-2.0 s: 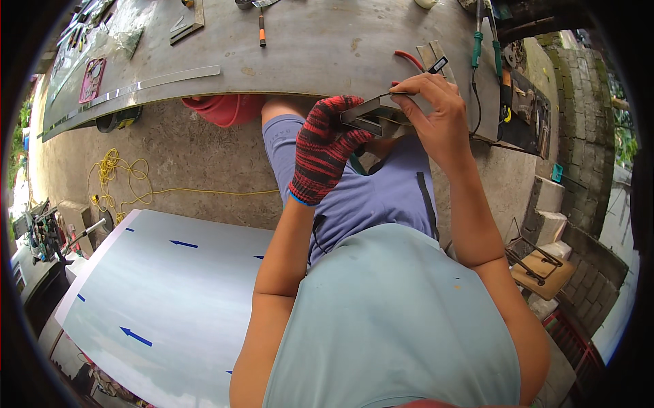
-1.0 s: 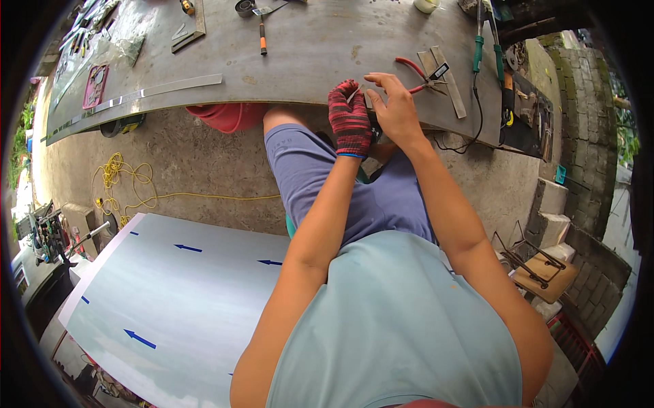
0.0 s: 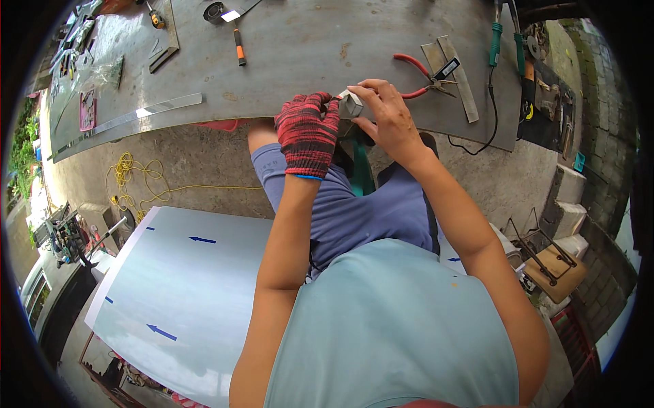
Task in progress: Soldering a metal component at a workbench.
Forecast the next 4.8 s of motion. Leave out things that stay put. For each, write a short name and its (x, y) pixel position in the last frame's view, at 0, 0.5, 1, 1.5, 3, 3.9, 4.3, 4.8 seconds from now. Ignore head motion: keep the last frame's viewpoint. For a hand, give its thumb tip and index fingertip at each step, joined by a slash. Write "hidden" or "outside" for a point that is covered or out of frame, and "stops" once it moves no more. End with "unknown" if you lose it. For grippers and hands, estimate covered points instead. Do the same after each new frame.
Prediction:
bent metal strip component: (348, 103) (340, 78) (341, 80) (346, 78) stops
left hand: (331, 102)/(323, 98) (317, 69)/(311, 65) (344, 102)/(333, 76) (345, 99)/(335, 73) (354, 103)/(343, 78) (351, 104)/(332, 82) (353, 100)/(344, 77) (353, 100)/(345, 76)
right hand: (359, 116)/(354, 87) (356, 77)/(356, 68) (360, 95)/(365, 86) (364, 75)/(360, 52) (364, 81)/(362, 68) stops

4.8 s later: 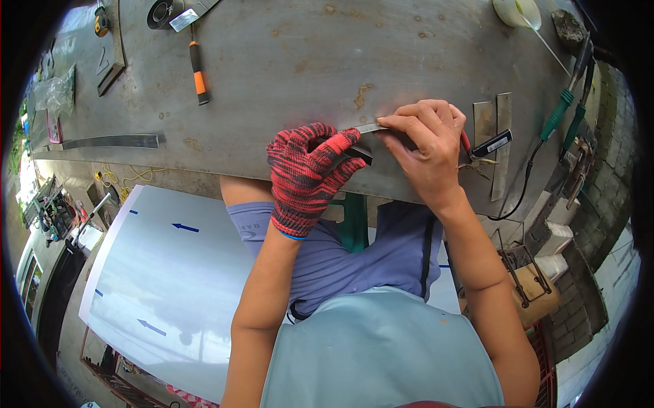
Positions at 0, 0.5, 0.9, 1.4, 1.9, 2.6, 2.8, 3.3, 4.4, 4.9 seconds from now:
bent metal strip component: (361, 136) (362, 135) (359, 136) (357, 128) (356, 118) (356, 118) (357, 115) (355, 118) (354, 116) (353, 122)
left hand: (363, 165)/(357, 135) (361, 164)/(356, 133) (358, 163)/(355, 133) (354, 151)/(348, 121) (357, 141)/(348, 110) (350, 142)/(342, 113) (349, 142)/(342, 112) (349, 143)/(342, 114) (349, 143)/(342, 113) (348, 147)/(342, 119)
right hand: (384, 136)/(387, 123) (383, 135)/(386, 122) (383, 134)/(385, 123) (393, 129)/(398, 112) (363, 112)/(367, 99) (524, 110)/(520, 99) (505, 99)/(502, 88) (470, 79)/(466, 70) (456, 91)/(454, 79) (444, 4)/outside

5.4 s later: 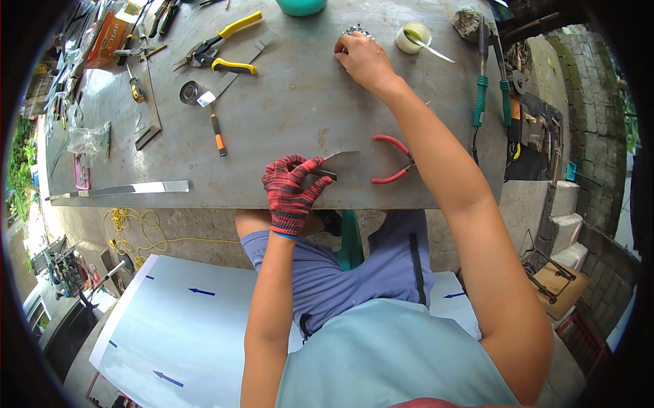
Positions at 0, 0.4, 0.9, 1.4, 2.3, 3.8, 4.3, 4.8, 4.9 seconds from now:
bent metal strip component: (327, 162) (327, 157) (328, 158) (329, 155) (334, 148) (328, 151) stops
thin metal flux applicator stick: (433, 50) (433, 50) hidden hidden hidden (343, 176) (338, 180) (351, 175) (351, 175)
left hand: (327, 181)/(317, 160) (328, 174)/(316, 153) (328, 173)/(318, 153) (331, 173)/(319, 152) (338, 168)/(327, 147) (328, 171)/(317, 149) stops
right hand: (339, 54)/(339, 51) (347, 123)/(350, 115) (336, 157)/(343, 154) (407, 123)/(413, 121) (437, 43)/(435, 36) (353, 174)/(348, 169) (350, 177)/(343, 172) (367, 171)/(361, 166) (366, 170)/(360, 165)

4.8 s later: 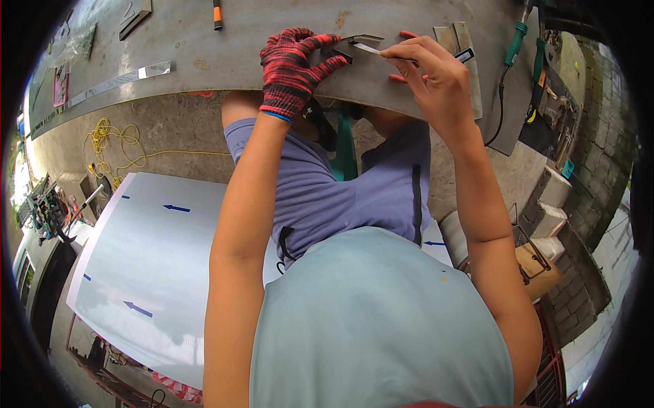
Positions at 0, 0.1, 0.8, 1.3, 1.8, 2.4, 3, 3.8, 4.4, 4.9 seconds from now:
bent metal strip component: (343, 43) (344, 44) (343, 43) (342, 43) (342, 43) (343, 44) (343, 43) (337, 45) (331, 48) (338, 46)
thin metal flux applicator stick: (379, 52) (378, 52) (374, 53) (373, 54) (376, 53) (379, 50) (374, 51) outside outside outside
green-handled soldering iron: (541, 47) (541, 47) (541, 47) (541, 47) (541, 47) (541, 47) (541, 47) (541, 47) (533, 45) (564, 58)
left hand: (343, 63)/(331, 38) (342, 64)/(331, 38) (342, 64)/(331, 38) (341, 64)/(331, 39) (338, 64)/(329, 38) (337, 64)/(330, 38) (337, 64)/(330, 38) (333, 67)/(327, 42) (327, 71)/(320, 45) (336, 66)/(326, 42)
right hand: (395, 59)/(389, 50) (393, 58)/(388, 49) (388, 60)/(383, 50) (384, 62)/(381, 55) (388, 63)/(385, 56) (390, 59)/(387, 52) (383, 61)/(381, 53) outside (523, 44)/(541, 46) (554, 58)/(556, 59)

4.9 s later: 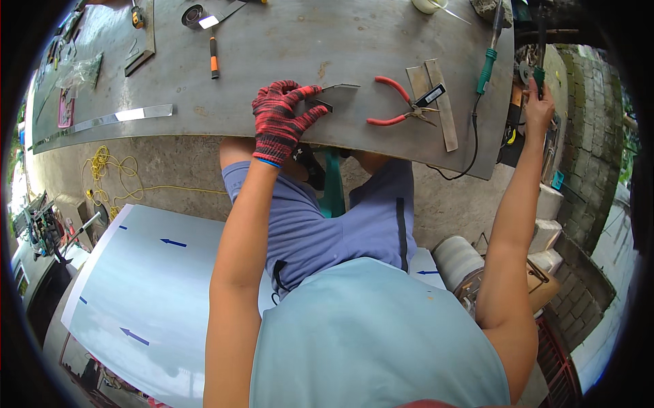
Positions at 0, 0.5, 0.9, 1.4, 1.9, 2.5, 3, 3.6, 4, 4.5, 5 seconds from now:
green-handled soldering iron: (539, 76) (441, 124) (420, 116) (417, 114) (417, 111) (418, 108) (417, 109) (416, 108) (416, 108) (416, 113) (416, 114)
right hand: (529, 79)/(532, 79) (452, 138)/(454, 119) (431, 129)/(433, 111) (428, 125)/(432, 109) (428, 122)/(431, 107) (428, 118)/(431, 103) (429, 117)/(429, 101) (429, 116)/(430, 100) (429, 118)/(430, 102) (429, 125)/(431, 109) (429, 125)/(431, 108)

